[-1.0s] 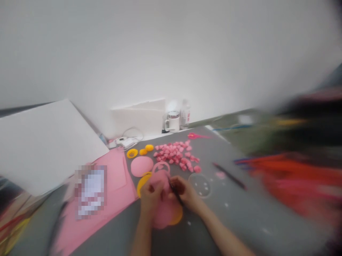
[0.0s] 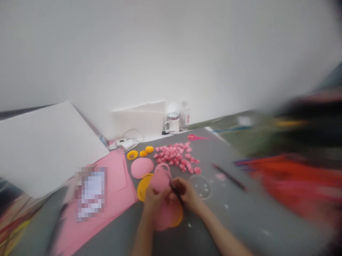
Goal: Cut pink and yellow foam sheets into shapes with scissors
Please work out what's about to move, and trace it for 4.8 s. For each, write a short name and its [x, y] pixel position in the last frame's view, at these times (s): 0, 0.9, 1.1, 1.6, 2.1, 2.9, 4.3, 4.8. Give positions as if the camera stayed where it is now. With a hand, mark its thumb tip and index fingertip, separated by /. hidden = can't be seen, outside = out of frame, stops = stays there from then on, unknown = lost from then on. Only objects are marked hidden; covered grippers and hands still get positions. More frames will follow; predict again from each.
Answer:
left hand: [168, 185]/[167, 189] [161, 182]/[158, 193] [161, 180]/[159, 188] [164, 182]/[161, 192] [164, 183]/[162, 190] [161, 180]/[162, 187] [160, 179]/[159, 188] [163, 181]/[161, 190]

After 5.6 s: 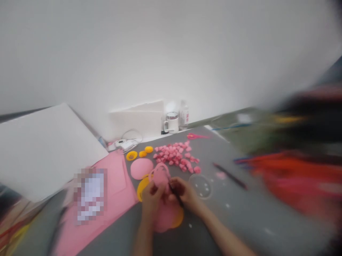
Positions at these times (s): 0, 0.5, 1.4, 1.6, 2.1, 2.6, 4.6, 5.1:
left hand: [163, 184]/[162, 190] [161, 182]/[159, 189] [162, 182]/[161, 189] [162, 182]/[162, 186] [165, 184]/[164, 190] [160, 181]/[158, 186] stops

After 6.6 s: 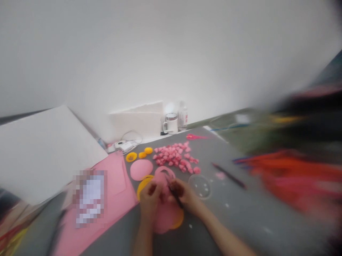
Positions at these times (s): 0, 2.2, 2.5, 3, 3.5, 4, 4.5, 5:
left hand: [161, 183]/[161, 190] [160, 182]/[161, 191] [159, 180]/[159, 186] [158, 179]/[159, 186] [160, 178]/[161, 182] [163, 179]/[163, 183] [159, 179]/[160, 184] [158, 180]/[158, 183]
right hand: [167, 202]/[171, 189] [166, 201]/[170, 188] [165, 198]/[168, 187] [166, 197]/[167, 188] [166, 195]/[169, 187] [165, 194]/[169, 186] [165, 198]/[168, 186] [164, 199]/[166, 185]

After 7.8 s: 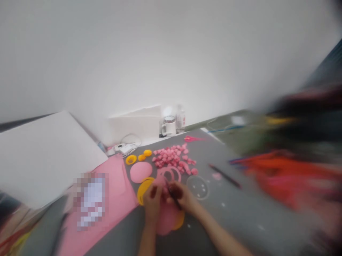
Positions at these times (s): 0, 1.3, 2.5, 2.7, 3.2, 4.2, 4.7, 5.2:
pink foam disc with spiral strip: [163, 180] [170, 200] [160, 201] [161, 200] [161, 202] [162, 204] [162, 207] [162, 204]
black scissors: [173, 196] [188, 223] [174, 227] [174, 229] [174, 231] [179, 229] [179, 231] [177, 228]
left hand: [161, 185]/[161, 192] [176, 210]/[172, 209] [160, 208]/[160, 214] [160, 209]/[160, 215] [160, 212]/[160, 217] [166, 214]/[163, 222] [163, 213]/[163, 218] [161, 211]/[160, 215]
right hand: [165, 204]/[168, 190] [180, 239]/[178, 215] [166, 245]/[167, 219] [168, 247]/[167, 222] [166, 254]/[165, 223] [172, 248]/[171, 221] [171, 255]/[168, 226] [170, 252]/[169, 224]

